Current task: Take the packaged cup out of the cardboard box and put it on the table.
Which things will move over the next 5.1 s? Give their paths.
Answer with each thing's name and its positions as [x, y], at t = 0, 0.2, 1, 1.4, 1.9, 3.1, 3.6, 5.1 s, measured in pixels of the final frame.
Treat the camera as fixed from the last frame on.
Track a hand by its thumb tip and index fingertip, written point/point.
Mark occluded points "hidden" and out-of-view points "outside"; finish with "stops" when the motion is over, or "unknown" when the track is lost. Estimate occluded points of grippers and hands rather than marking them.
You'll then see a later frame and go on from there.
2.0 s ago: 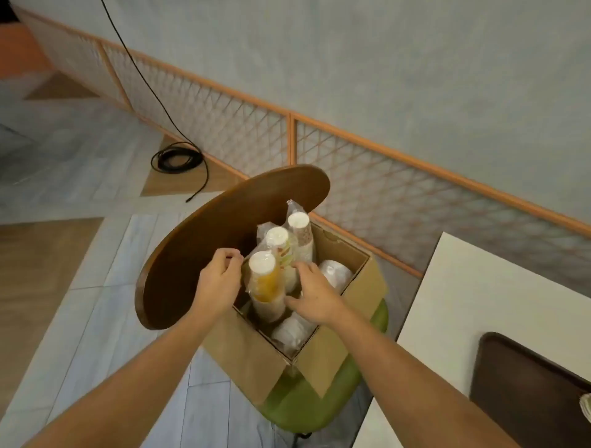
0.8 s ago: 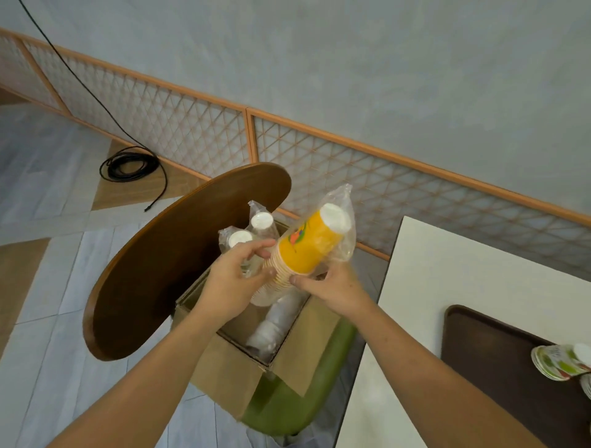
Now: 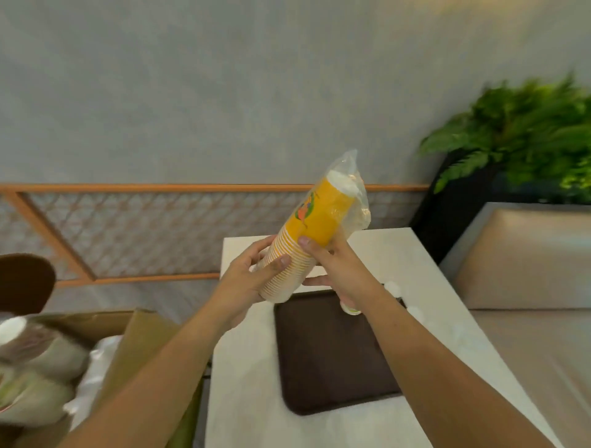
bagged stack of yellow paper cups: [310, 233] [385, 220] [424, 220] [399, 227] [397, 232] [403, 234] stops
bagged stack of green patterned cups: [28, 397] [28, 397] [28, 397] [28, 397] [28, 397] [28, 397] [28, 397] [16, 382]
left hand: [289, 256]/[283, 235] [368, 238]/[357, 225] [416, 235]/[407, 229] [393, 244]/[384, 236] [390, 257]/[385, 247] [276, 328]/[259, 307] [163, 430]/[134, 403] outside
right hand: [299, 238]/[307, 220] [375, 225]/[372, 212] [421, 226]/[416, 219] [394, 239]/[400, 228] [395, 242]/[403, 231] [328, 309]/[330, 291] [222, 377]/[220, 355] outside/[24, 382]

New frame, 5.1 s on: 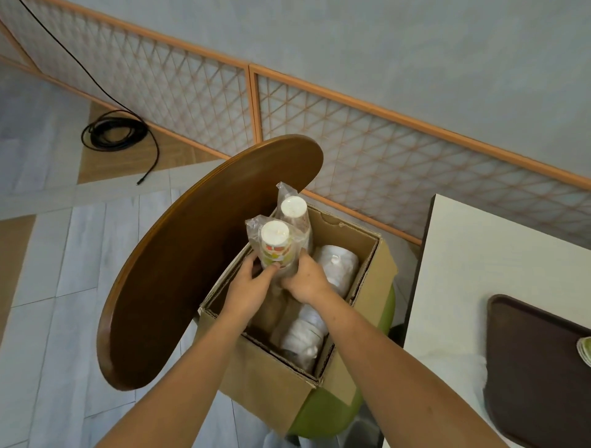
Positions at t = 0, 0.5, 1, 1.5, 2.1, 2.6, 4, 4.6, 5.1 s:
bagged stack of green patterned cups: [276, 248] [313, 246] [518, 292] outside outside outside outside outside outside
left hand: [278, 261]/[268, 246] [291, 259]/[290, 241] [472, 321]/[484, 301] outside outside outside outside outside outside
right hand: [273, 276]/[288, 254] [284, 268]/[307, 246] [475, 328]/[479, 283] outside outside outside outside outside outside

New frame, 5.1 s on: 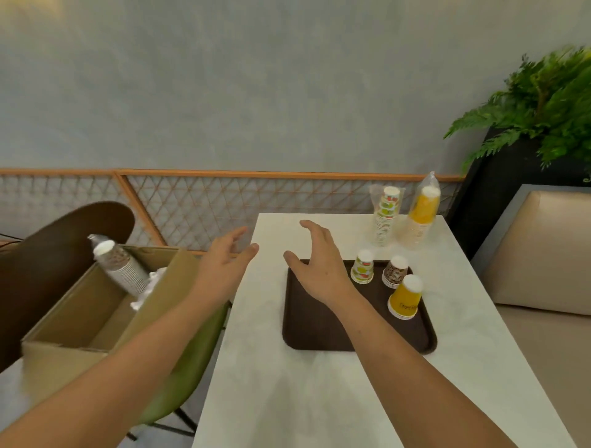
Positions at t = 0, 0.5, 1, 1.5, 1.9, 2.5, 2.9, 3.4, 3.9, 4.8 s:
bagged stack of brown patterned cups: [121, 267] [121, 267] [121, 267] [121, 267] [125, 265] [121, 250] [115, 230] [174, 232] [242, 235] [357, 211]
left hand: [255, 242]/[245, 223] [196, 254]/[184, 235] [111, 263]/[101, 250] [95, 264]/[88, 265] [101, 261]/[106, 262] [100, 246]/[101, 249] [93, 234]/[90, 231] [151, 243]/[146, 238] [224, 244]/[220, 242] [348, 209]/[340, 206]
right hand: [288, 251]/[303, 221] [242, 259]/[251, 226] [154, 252]/[165, 225] [118, 261]/[132, 239] [121, 272]/[133, 248] [106, 258]/[120, 240] [95, 242]/[109, 224] [156, 259]/[173, 228] [229, 264]/[246, 231] [349, 222]/[364, 201]

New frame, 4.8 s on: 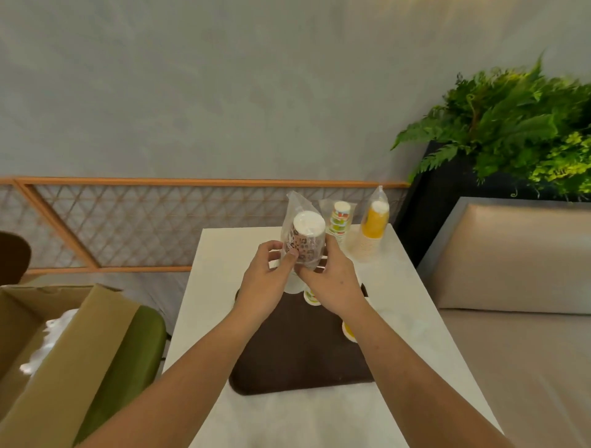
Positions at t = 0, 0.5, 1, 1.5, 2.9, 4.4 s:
bagged stack of brown patterned cups: [304, 243] [310, 223] [304, 234] [303, 239] stops
bagged stack of white lids: [63, 324] [63, 324] [63, 324] [63, 324] [63, 324] [48, 331]
bagged stack of white lids: [42, 356] hidden hidden hidden hidden [52, 375]
left hand: [292, 246]/[283, 240] [307, 222]/[300, 223] [303, 233]/[296, 235] [301, 229]/[287, 229] [50, 398]/[30, 374] [47, 346]/[41, 344]
right hand: [294, 260]/[310, 234] [309, 231]/[316, 216] [304, 244]/[312, 229] [313, 245]/[323, 221] [114, 381]/[117, 331] [44, 340]/[55, 316]

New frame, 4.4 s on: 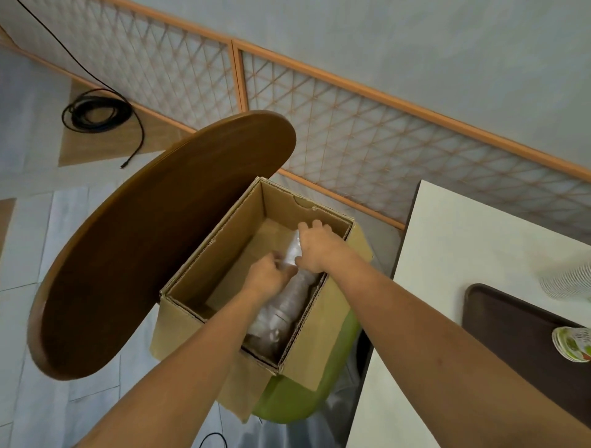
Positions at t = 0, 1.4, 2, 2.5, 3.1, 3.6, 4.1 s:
bagged stack of white lids: [298, 248] [299, 245] [352, 220] [514, 264] outside outside outside
bagged stack of white lids: [290, 292] [291, 279] [287, 251] [385, 240] [544, 329] [556, 316] [537, 271]
left hand: [296, 265]/[281, 254] [303, 300]/[275, 271] [302, 270]/[270, 244] [424, 273]/[375, 232] outside/[547, 322] outside/[563, 309] [590, 309]/[545, 252]
right hand: [299, 260]/[304, 235] [299, 261]/[308, 221] [354, 236]/[389, 193] [543, 291]/[582, 250] outside outside outside

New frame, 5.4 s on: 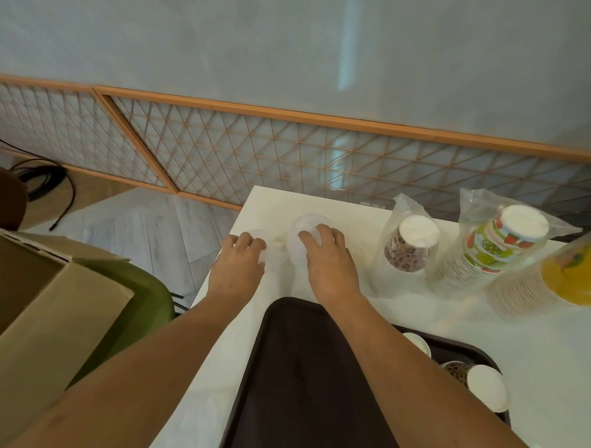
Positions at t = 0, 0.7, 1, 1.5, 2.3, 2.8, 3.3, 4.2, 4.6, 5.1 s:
left hand: [261, 258]/[262, 240] [265, 254]/[254, 222] [219, 279]/[198, 240] outside outside outside outside/[10, 379] outside outside outside
right hand: [313, 257]/[302, 228] [312, 256]/[313, 219] [280, 280]/[282, 237] outside/[15, 388] outside outside outside outside outside unknown

